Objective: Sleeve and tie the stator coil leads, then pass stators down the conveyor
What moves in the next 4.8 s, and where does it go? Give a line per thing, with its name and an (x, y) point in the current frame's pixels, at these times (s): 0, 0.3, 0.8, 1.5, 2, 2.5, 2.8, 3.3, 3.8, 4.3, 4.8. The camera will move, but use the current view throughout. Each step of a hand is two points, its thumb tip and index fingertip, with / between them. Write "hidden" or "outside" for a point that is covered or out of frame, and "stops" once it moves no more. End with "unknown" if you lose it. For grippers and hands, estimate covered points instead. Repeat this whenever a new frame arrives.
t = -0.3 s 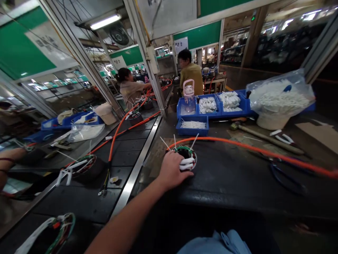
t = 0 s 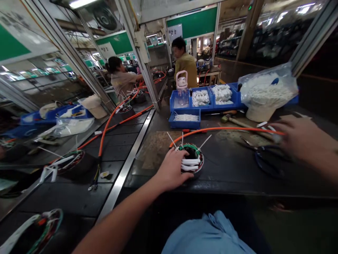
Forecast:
left hand: (194, 177)/(192, 156) (192, 175)/(189, 154) (194, 176)/(190, 160) (194, 167)/(195, 162) (193, 168)/(195, 156) (196, 166)/(195, 159) (196, 167)/(195, 158) (200, 165)/(196, 156) (197, 165)/(199, 154) stops

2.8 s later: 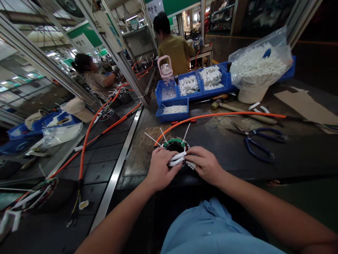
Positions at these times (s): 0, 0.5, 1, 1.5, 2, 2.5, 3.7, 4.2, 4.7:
left hand: (181, 165)/(180, 156) (184, 162)/(181, 153) (181, 163)/(183, 151) (181, 162)/(183, 151) (181, 163)/(183, 151) (182, 163)/(184, 151) (182, 162)/(183, 149) (180, 163)/(186, 155) (181, 164)/(187, 155)
right hand: (190, 161)/(183, 159) (190, 163)/(182, 159) (192, 160)/(185, 157) (193, 150)/(191, 150) (262, 80)/(260, 77) unknown

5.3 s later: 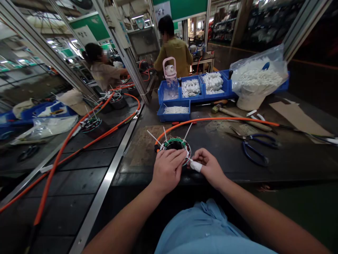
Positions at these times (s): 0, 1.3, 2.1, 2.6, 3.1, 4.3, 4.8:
white cable tie: (189, 159) hidden (183, 138) stops
white cable tie: hidden hidden hidden hidden hidden (202, 176) (192, 161)
left hand: (182, 162)/(189, 154) (184, 165)/(180, 162) (186, 159)/(181, 145) (190, 162)/(185, 150) (187, 164)/(187, 148) (186, 162)/(186, 146) (185, 160)/(182, 139)
right hand: (189, 166)/(196, 160) (182, 152)/(185, 154) (217, 122)/(214, 117) unknown

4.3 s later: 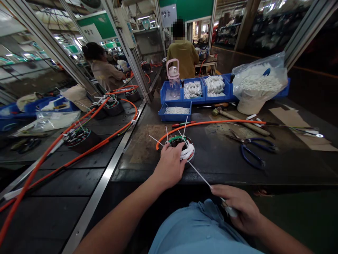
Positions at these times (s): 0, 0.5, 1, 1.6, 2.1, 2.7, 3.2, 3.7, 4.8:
white cable tie: (200, 174) (190, 160) (192, 159) hidden hidden hidden hidden hidden hidden
left hand: (185, 160)/(186, 145) (184, 159)/(181, 138) (185, 159)/(191, 152) (184, 160)/(182, 157) (190, 164)/(180, 159) (179, 158)/(177, 160) (183, 163)/(186, 158) (180, 164)/(188, 154) (179, 162)/(184, 149)
right hand: (229, 210)/(221, 206) (194, 166)/(192, 165) (192, 165)/(196, 160) (182, 146)/(186, 148) (183, 148)/(184, 150) (190, 134)/(189, 134) (257, 94)/(254, 94) unknown

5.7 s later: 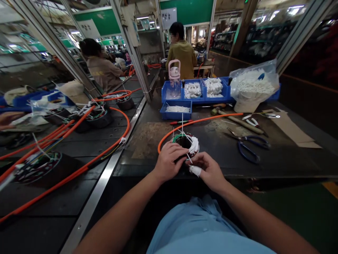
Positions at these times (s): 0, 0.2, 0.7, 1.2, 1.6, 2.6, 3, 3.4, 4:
stator with white sleeves and orange cable: (185, 147) (185, 147) (182, 146) (181, 143) (181, 144) (182, 154) stops
blue-handled pliers: (247, 143) (247, 143) (247, 143) (247, 143) (247, 143) (243, 143) (243, 143) (246, 148) (212, 157)
left hand: (185, 158)/(190, 152) (186, 158)/(190, 152) (183, 161)/(188, 151) (185, 158)/(184, 150) (188, 158)/(186, 151) (184, 166)/(184, 153) (180, 164)/(183, 152) (183, 165)/(181, 156) (188, 145)/(187, 145)
right hand: (190, 168)/(194, 162) (189, 164)/(194, 161) (187, 156)/(189, 158) (184, 145)/(188, 144) (184, 147)/(187, 148) (247, 148)/(241, 139) (249, 151)/(245, 137) (241, 155)/(233, 144) (216, 155)/(210, 153)

